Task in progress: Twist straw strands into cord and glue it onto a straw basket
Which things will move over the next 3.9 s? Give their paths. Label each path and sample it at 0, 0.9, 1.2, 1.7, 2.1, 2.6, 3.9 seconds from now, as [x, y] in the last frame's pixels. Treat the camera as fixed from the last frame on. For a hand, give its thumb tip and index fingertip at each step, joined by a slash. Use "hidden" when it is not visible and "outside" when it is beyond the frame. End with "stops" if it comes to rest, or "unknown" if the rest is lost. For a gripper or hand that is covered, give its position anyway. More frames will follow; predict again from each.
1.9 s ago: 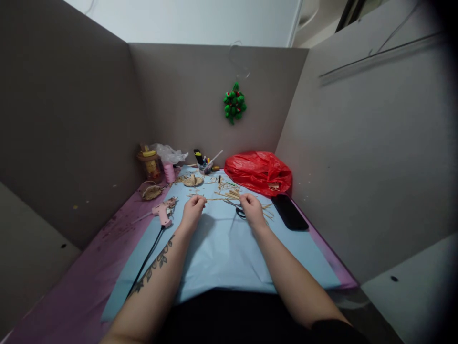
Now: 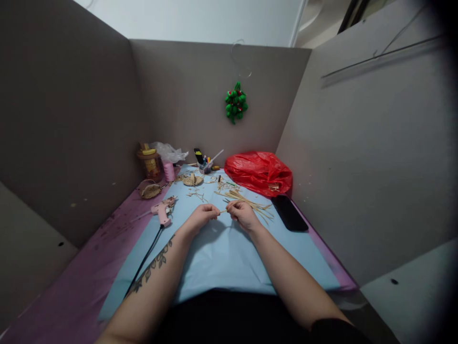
twisted straw strand: [224, 210] [226, 208] [226, 208] [228, 208] [227, 202] [226, 202] [237, 199]
left hand: [221, 214]/[220, 216] [219, 213]/[218, 216] [219, 214]/[218, 216] [220, 213]/[218, 215] [215, 205]/[216, 210] [211, 203]/[212, 210] [223, 206]/[221, 212]
right hand: [227, 207]/[228, 209] [232, 203]/[232, 203] [234, 201]/[235, 203] [241, 198]/[240, 199] [244, 196]/[243, 197] [242, 198]/[241, 198] [227, 204]/[229, 205]

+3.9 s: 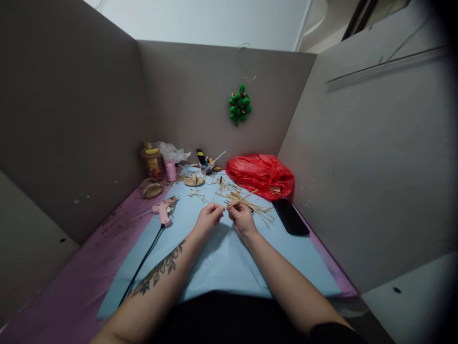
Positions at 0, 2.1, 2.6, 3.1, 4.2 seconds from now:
twisted straw strand: [239, 201] [246, 197] [248, 197] [242, 201] [232, 203]
small woven straw basket with wide handle: [195, 181] [198, 179] [218, 172] [224, 201] [222, 203]
left hand: [224, 207]/[223, 213] [199, 169]/[195, 166] [208, 172]/[209, 168] [222, 205]/[221, 198] [222, 206]/[221, 202]
right hand: [229, 205]/[231, 206] [238, 204]/[239, 208] [242, 204]/[242, 206] [233, 212]/[234, 214] [232, 215]/[231, 212]

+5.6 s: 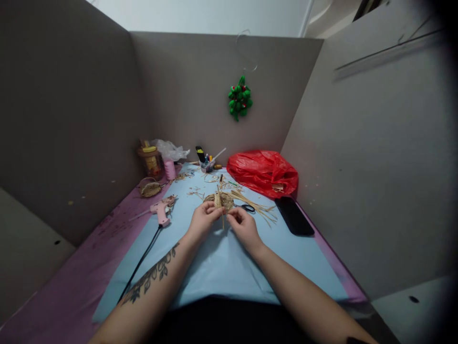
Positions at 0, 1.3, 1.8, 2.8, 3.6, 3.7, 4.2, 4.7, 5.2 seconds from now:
twisted straw strand: [223, 210] [232, 206] [238, 208] [239, 209] [236, 215] [235, 218] [234, 219] [216, 242] [214, 243]
small woven straw basket with wide handle: [220, 203] [226, 206] [231, 210] [232, 209] [231, 209] [232, 209] [231, 210] [193, 191] [129, 172]
left hand: [225, 209]/[221, 207] [231, 218]/[226, 215] [233, 222]/[229, 219] [233, 223]/[230, 218] [236, 221]/[231, 216] [237, 220]/[230, 216] [235, 216]/[231, 217] [196, 194]/[196, 195] [127, 187]/[124, 188]
right hand: [229, 216]/[229, 216] [235, 208]/[236, 216] [246, 200]/[246, 203] [243, 201]/[244, 205] [242, 201]/[243, 204] [242, 202]/[242, 205] [240, 202]/[239, 203] [218, 213]/[220, 215] [156, 219]/[161, 211]

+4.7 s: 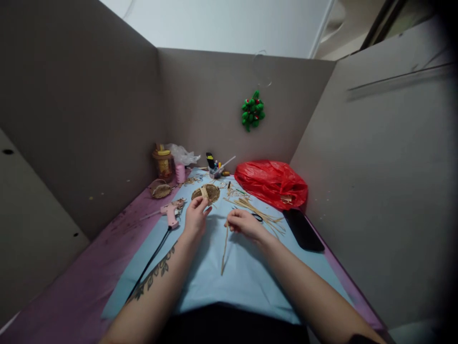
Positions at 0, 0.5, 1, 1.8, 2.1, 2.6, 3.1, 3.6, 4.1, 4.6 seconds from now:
small woven straw basket with wide handle: [206, 195] [154, 173] [63, 180] [154, 199] [180, 205] [195, 191] [216, 208] [227, 218] stops
pink hot glue gun: [170, 211] [169, 212] [193, 186] [218, 188] [239, 198] [247, 205] [247, 212] [249, 209] [252, 208] [255, 207]
left hand: [209, 199]/[208, 199] [152, 186]/[148, 186] [72, 197]/[56, 202] [158, 201]/[156, 204] [183, 210]/[181, 211] [197, 195]/[194, 195] [211, 207]/[211, 207] [216, 212]/[219, 211] [217, 215]/[214, 211] [220, 215]/[220, 221]
right hand: [229, 219]/[230, 222] [167, 219]/[173, 212] [192, 194]/[194, 195] [221, 194]/[218, 198] [240, 207]/[239, 207] [242, 215]/[238, 212] [238, 217]/[235, 220] [235, 218]/[237, 217] [239, 215]/[240, 213] [241, 214]/[243, 214]

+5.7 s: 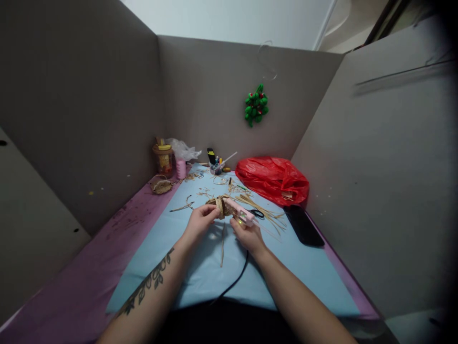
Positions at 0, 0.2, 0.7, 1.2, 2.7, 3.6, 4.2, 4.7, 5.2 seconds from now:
small woven straw basket with wide handle: [220, 206] [220, 207] [219, 207] [219, 207] [218, 205] [217, 203] [216, 202] [212, 199] [206, 195]
pink hot glue gun: [240, 212] [240, 212] [239, 212] [239, 213] [237, 216] [237, 219] stops
left hand: [222, 210]/[222, 212] [222, 210]/[222, 212] [222, 210]/[222, 212] [221, 210]/[221, 211] [217, 207]/[219, 209] [215, 206]/[216, 207] [214, 205]/[214, 206] [213, 204]/[213, 205] [204, 200]/[204, 200]
right hand: [232, 221]/[233, 217] [232, 222]/[233, 218] [232, 222]/[232, 219] [231, 223]/[232, 219] [229, 223]/[227, 214] [227, 225]/[225, 214] [227, 225]/[225, 218] [227, 226]/[225, 221] [227, 227]/[224, 223]

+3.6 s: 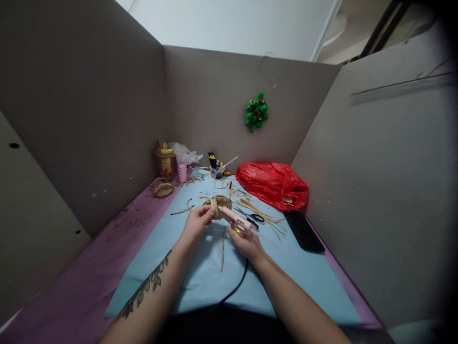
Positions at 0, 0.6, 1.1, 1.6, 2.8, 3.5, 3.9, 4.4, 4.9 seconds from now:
twisted straw strand: [223, 250] [223, 250] [223, 250] [223, 250] [223, 250] [233, 226] stops
small woven straw basket with wide handle: [218, 206] [217, 205] [213, 203] [207, 198] [204, 197] [219, 206] [223, 210] stops
pink hot glue gun: [238, 222] [237, 223] [236, 223] [236, 223] [213, 238] stops
left hand: [216, 209]/[217, 210] [215, 208]/[215, 209] [214, 208]/[214, 208] [206, 204]/[205, 203] [199, 201]/[198, 201] [218, 212]/[218, 212] [224, 218]/[224, 218] stops
right hand: [228, 229]/[226, 218] [228, 229]/[226, 222] [228, 230]/[225, 225] [228, 231]/[225, 226] [224, 243]/[220, 243] [231, 215]/[233, 220] stops

